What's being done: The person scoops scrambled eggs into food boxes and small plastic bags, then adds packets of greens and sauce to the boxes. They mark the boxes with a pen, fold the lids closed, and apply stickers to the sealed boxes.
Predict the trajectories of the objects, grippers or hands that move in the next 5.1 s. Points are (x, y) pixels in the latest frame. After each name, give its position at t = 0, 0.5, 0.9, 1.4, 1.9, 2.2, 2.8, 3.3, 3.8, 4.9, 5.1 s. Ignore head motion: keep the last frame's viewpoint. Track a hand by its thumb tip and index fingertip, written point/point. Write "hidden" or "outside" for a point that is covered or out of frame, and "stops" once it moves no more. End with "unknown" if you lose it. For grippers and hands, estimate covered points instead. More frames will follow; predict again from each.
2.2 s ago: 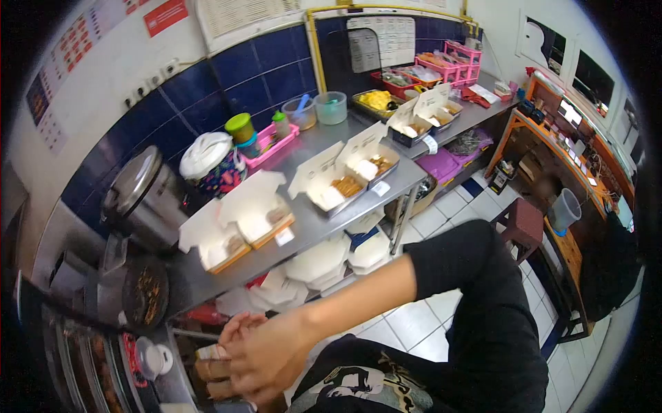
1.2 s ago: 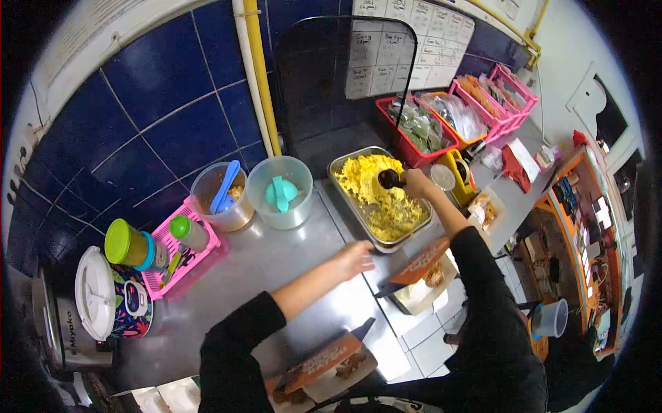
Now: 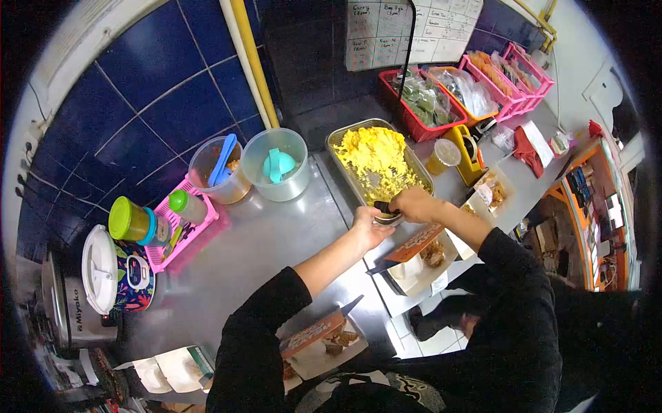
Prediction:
black plastic scoop: (384, 208) (393, 190) (391, 196) (343, 342) (378, 307) (389, 145) (381, 171) (387, 203) (376, 248) (268, 380) (271, 379)
left hand: (379, 207)/(389, 209) (369, 191)/(387, 205) (360, 187)/(384, 196) (290, 231)/(304, 224) (326, 224)/(335, 223) (361, 211)/(366, 214) (376, 192)/(386, 195) (373, 185)/(390, 190) (241, 369)/(242, 346) (185, 384)/(176, 366) (177, 369)/(168, 347)
right hand: (405, 213)/(397, 209) (409, 200)/(403, 190) (414, 200)/(404, 193) (377, 355)/(361, 344) (403, 321)/(398, 315) (407, 154)/(405, 146) (394, 178)/(394, 176) (403, 197)/(403, 196) (405, 261)/(398, 253) (293, 379)/(277, 378) (298, 391)/(288, 387)

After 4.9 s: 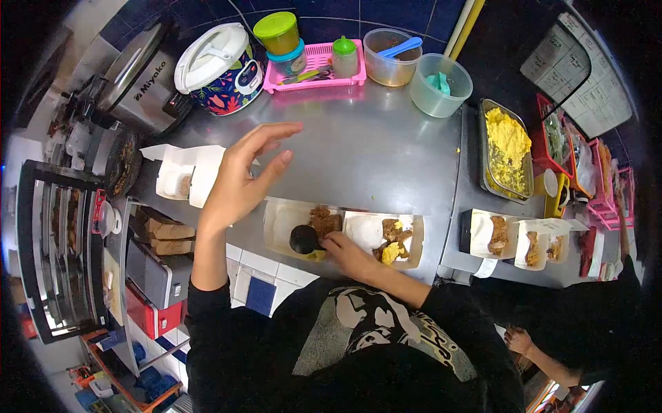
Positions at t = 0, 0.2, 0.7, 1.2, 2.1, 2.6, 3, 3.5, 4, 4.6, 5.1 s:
black plastic scoop: (306, 240) (349, 223) (522, 123) (498, 159) (510, 163) (499, 173) (516, 152) (195, 177) (213, 174) (213, 147) (526, 129)
left hand: (287, 150)/(298, 126) (317, 118)/(325, 97) (491, 184)/(479, 193) (501, 174)/(496, 182) (499, 170)/(500, 175) (496, 171)/(497, 175) (415, 102)/(412, 69) (210, 191)/(205, 182) (208, 192)/(203, 183) (179, 177)/(177, 171) (461, 149)/(464, 148)
right hand: (335, 251)/(324, 240) (375, 247)/(368, 236) (525, 135)/(526, 133) (506, 176)/(505, 171) (513, 175)/(513, 174) (509, 177)/(505, 175) (529, 160)/(530, 166) (214, 179)/(213, 176) (224, 186)/(221, 175) (218, 167)/(221, 166) (532, 144)/(530, 139)

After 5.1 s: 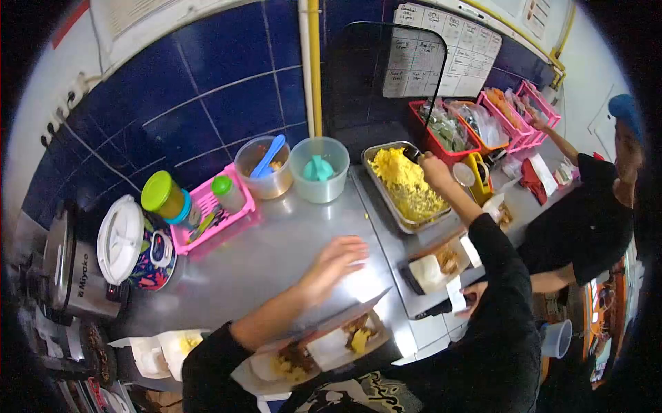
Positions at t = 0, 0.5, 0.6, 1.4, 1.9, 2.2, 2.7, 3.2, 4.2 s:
black plastic scoop: (413, 155) (397, 180) (394, 186) (412, 199) (288, 236) (154, 360) (156, 338) (135, 341) (410, 187)
left hand: (356, 248)/(360, 238) (420, 215)/(418, 222) (418, 215)/(419, 220) (402, 214)/(398, 211) (164, 354)/(154, 339) (163, 386)/(156, 381) (162, 369)/(142, 366) (157, 368)/(140, 367) (314, 327)/(292, 330)
right hand: (426, 164)/(422, 160) (408, 186)/(405, 180) (407, 191)/(405, 188) (427, 191)/(425, 194) (295, 242)/(292, 238) (144, 370)/(148, 373) (155, 353)/(151, 350) (129, 360)/(129, 360) (441, 137)/(448, 123)

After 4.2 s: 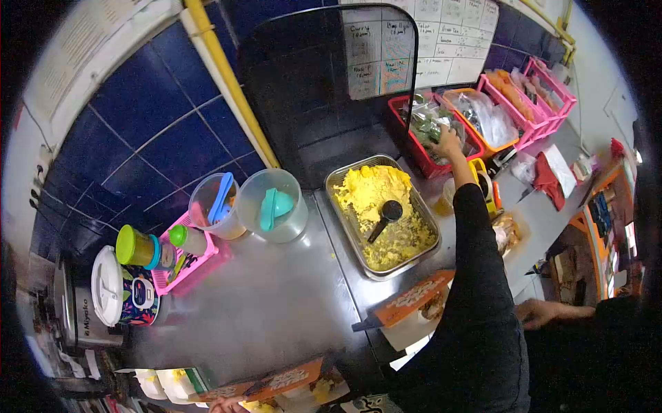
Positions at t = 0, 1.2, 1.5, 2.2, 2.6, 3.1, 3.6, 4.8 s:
bunch of clear packets of greens: (434, 130) outside outside outside outside (154, 393) (162, 403) hidden
small packet of greens: hidden hidden outside (235, 383) stops
small packet of greens: hidden hidden hidden hidden hidden (125, 388) (137, 378) hidden
left hand: (234, 404)/(213, 406) outside outside outside outside (123, 384)/(124, 383) (136, 377)/(134, 373) outside/(167, 411)
right hand: (430, 142)/(439, 123) outside outside outside outside (148, 386)/(146, 380) (157, 399)/(159, 392) outside

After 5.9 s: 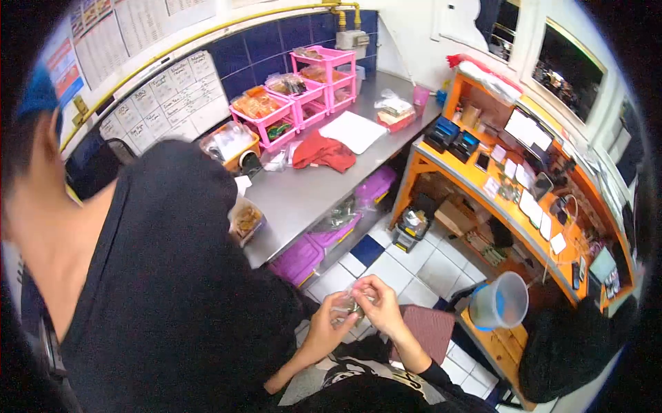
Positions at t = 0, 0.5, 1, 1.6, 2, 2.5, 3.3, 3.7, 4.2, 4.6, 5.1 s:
bunch of clear packets of greens: (350, 307) (300, 216) (186, 153) hidden hidden hidden hidden hidden hidden hidden hidden
dark sauce packet: hidden hidden (299, 96) (301, 95) (301, 92) (301, 91) (296, 138) (355, 257) outside outside (140, 364)
orange-brown sauce packet: hidden hidden hidden hidden hidden (271, 83) (294, 140) (353, 282) outside outside outside
left hand: (357, 316)/(345, 294) (299, 219)/(291, 216) (191, 154)/(178, 157) (275, 82)/(271, 78) (275, 85)/(275, 83) (274, 85)/(273, 85) (280, 134)/(274, 136) (347, 284)/(350, 288) outside outside unknown
right hand: (355, 289)/(355, 283) (338, 167)/(327, 164) (301, 90)/(300, 86) (301, 93)/(302, 87) (303, 86)/(301, 83) (303, 85)/(301, 83) (297, 121)/(294, 117) (340, 266)/(329, 266) outside outside (121, 372)/(114, 363)

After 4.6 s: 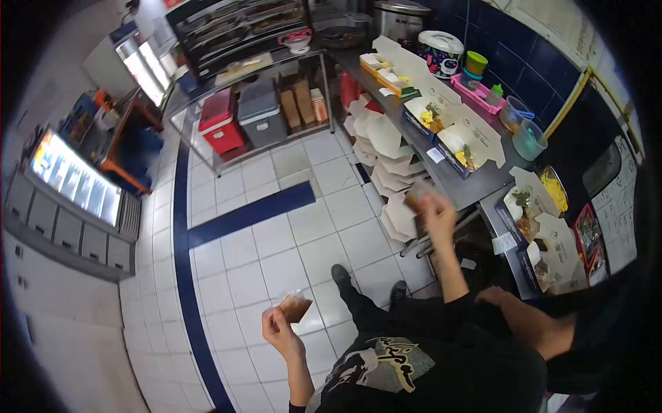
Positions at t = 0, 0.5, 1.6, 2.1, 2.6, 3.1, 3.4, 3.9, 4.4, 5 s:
dark sauce packet: (418, 198) (457, 151) hidden hidden hidden (448, 143) (448, 143) hidden hidden hidden
orange-brown sauce packet: (295, 307) (296, 142) (374, 49) (370, 61) (386, 53) hidden hidden hidden hidden hidden
left hand: (274, 307)/(282, 307) (289, 122)/(291, 126) (375, 43)/(377, 44) (373, 56)/(374, 57) (393, 42)/(396, 42) (444, 121)/(447, 124) (445, 181)/(447, 187) (405, 235)/(405, 239) (407, 307)/(410, 307) (403, 371)/(408, 370)
right hand: (426, 196)/(424, 194) (454, 125)/(462, 118) (414, 67)/(421, 68) (383, 74)/(385, 74) (387, 83)/(389, 77) (454, 154)/(457, 148) (470, 197)/(474, 186) (365, 298)/(369, 298) (317, 378)/(317, 375) (337, 412)/(338, 411)

